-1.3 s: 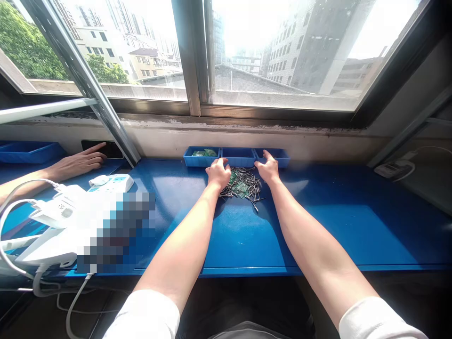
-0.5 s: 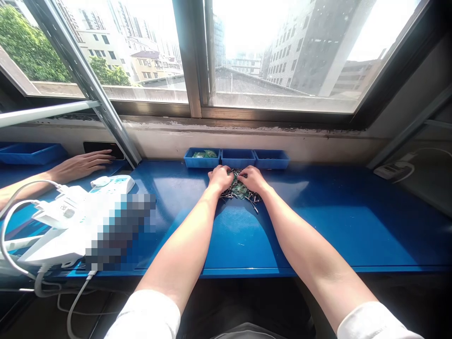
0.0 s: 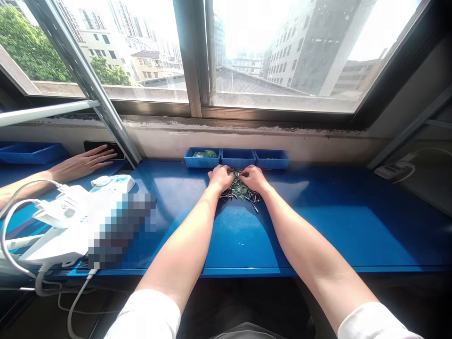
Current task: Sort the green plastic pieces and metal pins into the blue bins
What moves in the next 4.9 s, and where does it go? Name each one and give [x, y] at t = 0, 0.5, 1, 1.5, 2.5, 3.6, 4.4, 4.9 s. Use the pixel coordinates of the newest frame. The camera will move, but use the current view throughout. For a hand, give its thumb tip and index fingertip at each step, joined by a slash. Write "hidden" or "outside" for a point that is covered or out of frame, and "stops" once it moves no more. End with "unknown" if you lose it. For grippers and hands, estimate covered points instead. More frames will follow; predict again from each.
metal pin: hidden hidden hidden hidden hidden [238, 172] [240, 168] [259, 155]
left hand: [232, 173]/[231, 171] [233, 172]/[232, 170] [240, 170]/[241, 167] [237, 168]/[240, 166] [232, 171]/[232, 169] [234, 171]/[234, 170] [235, 167]/[237, 170] [231, 169]/[232, 167]
right hand: [240, 176]/[239, 176] [238, 173]/[236, 173] [243, 162]/[243, 165] [243, 166]/[242, 166] [251, 167]/[249, 161] [239, 170]/[240, 172] [249, 158]/[243, 167] [256, 161]/[259, 154]

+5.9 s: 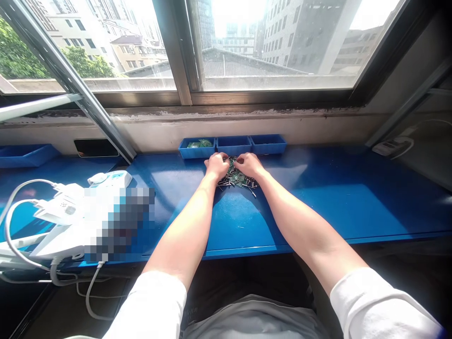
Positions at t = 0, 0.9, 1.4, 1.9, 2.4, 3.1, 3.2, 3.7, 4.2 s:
metal pin: hidden hidden [233, 156] [235, 154] [248, 141] hidden hidden hidden hidden
right hand: [234, 163]/[235, 163] [233, 163]/[233, 164] [236, 157]/[232, 156] [235, 152]/[236, 155] [250, 149]/[249, 142] [249, 153]/[257, 138] [249, 151]/[254, 139] [235, 164]/[236, 162] [236, 163]/[236, 162]

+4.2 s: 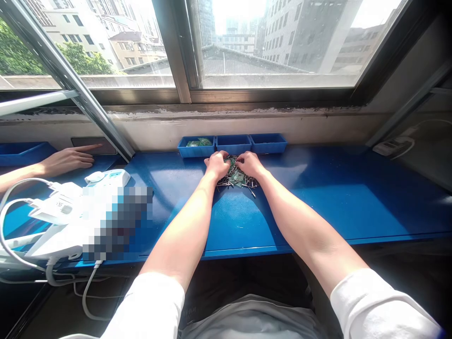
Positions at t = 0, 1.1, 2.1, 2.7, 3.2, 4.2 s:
metal pin: hidden hidden [236, 153] [247, 140] hidden hidden
right hand: [236, 162]/[235, 161] [237, 161]/[240, 162] [237, 149]/[239, 153] [249, 148]/[249, 140] [249, 154]/[256, 138] [236, 163]/[235, 164]

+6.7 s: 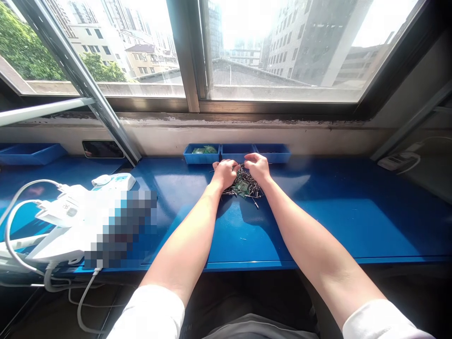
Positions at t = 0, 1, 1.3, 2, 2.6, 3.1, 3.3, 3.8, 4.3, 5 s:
metal pin: [242, 164] [247, 153] [258, 150] hidden hidden hidden hidden hidden hidden hidden
left hand: [238, 166]/[240, 168] [234, 166]/[232, 159] [234, 167]/[232, 164] [226, 167]/[230, 163] [230, 168]/[232, 165] [235, 169]/[237, 169] [235, 170]/[239, 169] [236, 172]/[239, 171] [236, 166]/[239, 161] [235, 162]/[236, 165]
right hand: [247, 163]/[244, 158] [250, 161]/[248, 154] [257, 161]/[259, 151] [248, 167]/[244, 163] [239, 173]/[239, 170] [240, 173]/[240, 174] [239, 173]/[240, 175] [239, 174]/[240, 177] [241, 167]/[238, 169] [242, 162]/[240, 161]

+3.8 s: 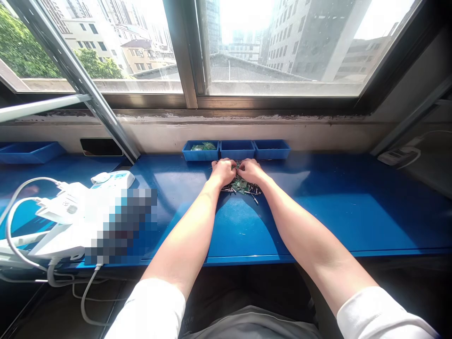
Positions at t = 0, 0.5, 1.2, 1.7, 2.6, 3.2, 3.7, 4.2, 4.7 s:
metal pin: hidden [237, 161] [238, 158] [249, 147] hidden hidden hidden hidden hidden
left hand: [235, 168]/[238, 167] [235, 162]/[238, 158] [234, 158]/[235, 161] [230, 158]/[231, 158] [230, 164]/[233, 163] [234, 167]/[234, 165] [234, 167]/[234, 166] [233, 165]/[233, 160] [239, 161]/[242, 159]
right hand: [238, 171]/[240, 174] [240, 164]/[238, 165] [241, 158]/[239, 157] [250, 156]/[251, 147] [245, 163]/[243, 162] [238, 168]/[238, 167] [239, 169]/[239, 169] [242, 161]/[244, 153] [241, 154]/[242, 161]

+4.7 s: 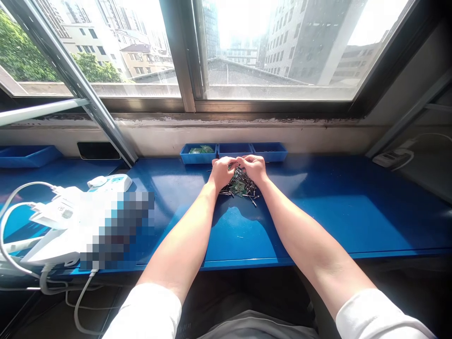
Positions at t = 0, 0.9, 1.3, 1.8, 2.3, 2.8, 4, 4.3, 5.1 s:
left hand: [236, 164]/[239, 162] [236, 162]/[239, 161] [230, 160]/[229, 154] [227, 164]/[228, 162] [229, 166]/[230, 165] [230, 167]/[231, 165] [231, 169]/[232, 168] [231, 169]/[232, 168] [236, 166]/[239, 160]
right hand: [238, 157]/[239, 163] [239, 164]/[239, 163] [250, 158]/[244, 155] [257, 159]/[260, 148] [246, 167]/[248, 147] [243, 163]/[242, 159] [238, 170]/[238, 167] [239, 170]/[239, 171] [237, 162]/[238, 163]

